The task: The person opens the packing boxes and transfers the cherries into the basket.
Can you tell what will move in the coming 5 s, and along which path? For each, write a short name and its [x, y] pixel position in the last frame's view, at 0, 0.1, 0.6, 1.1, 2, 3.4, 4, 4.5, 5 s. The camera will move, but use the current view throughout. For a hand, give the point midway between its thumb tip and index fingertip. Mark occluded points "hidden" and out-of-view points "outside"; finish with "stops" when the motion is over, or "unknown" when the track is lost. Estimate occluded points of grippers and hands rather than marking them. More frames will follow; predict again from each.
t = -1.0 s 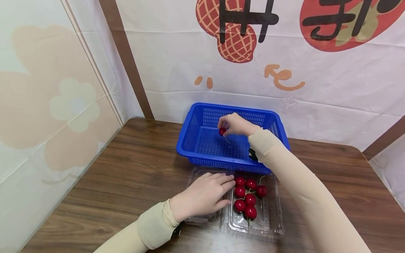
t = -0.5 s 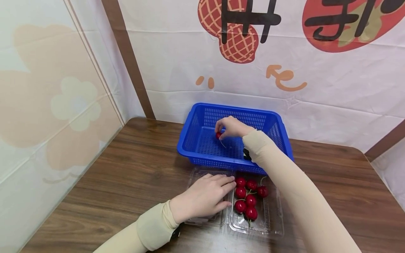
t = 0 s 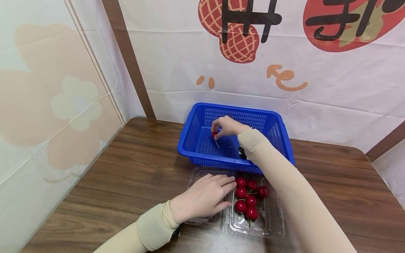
red cherry: [215, 135] [214, 135] [209, 137] [206, 137] [203, 139] stops
right hand: [205, 136] [205, 136] [201, 137] [197, 139] [195, 140] [196, 137] [211, 128] [223, 130] [240, 136]

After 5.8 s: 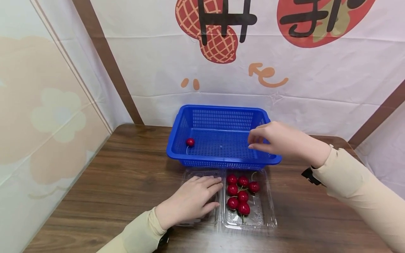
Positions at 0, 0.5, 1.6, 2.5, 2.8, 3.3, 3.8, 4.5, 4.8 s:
red cherry: [244, 209] [244, 209] [244, 209] [243, 208] [244, 209] [245, 210] [245, 209] [248, 199] [250, 194]
right hand: [242, 148] [241, 164] [235, 193] [234, 208] [234, 211] [235, 212] [234, 211] [238, 200] [239, 196]

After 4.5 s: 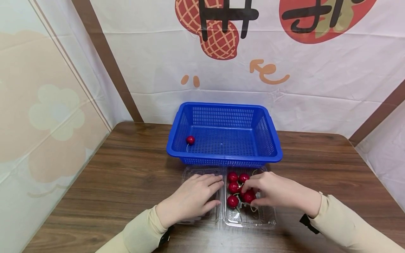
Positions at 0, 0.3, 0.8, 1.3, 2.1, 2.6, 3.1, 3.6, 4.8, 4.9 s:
red cherry: [249, 197] [251, 192] [253, 185] [256, 172] [255, 156] [249, 146] [242, 140] [236, 136] [229, 130] [229, 130]
right hand: [239, 199] [240, 194] [244, 186] [244, 174] [245, 159] [238, 149] [231, 143] [226, 140] [219, 132] [218, 132]

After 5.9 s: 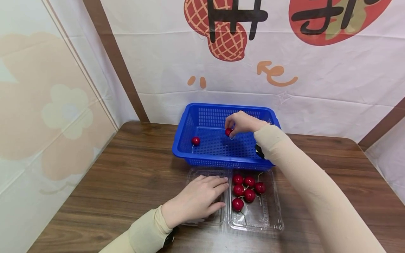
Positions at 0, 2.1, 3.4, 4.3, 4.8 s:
red cherry: [229, 132] [218, 141] [209, 142] [205, 142] [205, 143]
right hand: [220, 133] [209, 141] [200, 143] stops

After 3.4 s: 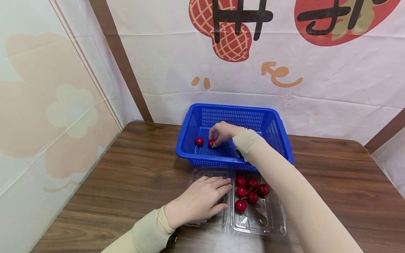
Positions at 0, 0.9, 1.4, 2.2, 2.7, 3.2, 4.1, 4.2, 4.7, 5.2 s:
right hand: [204, 143] [201, 142] [202, 141] [204, 134] [217, 122] [227, 121] [240, 148] [241, 155] [238, 192] [235, 205]

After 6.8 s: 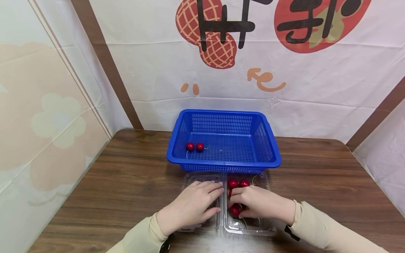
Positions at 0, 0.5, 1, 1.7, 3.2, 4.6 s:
red cherry: [235, 210] [236, 211] [236, 210] [240, 203] [240, 143] [227, 132]
right hand: [226, 212] [227, 213] [227, 212] [230, 205] [230, 146] [218, 135]

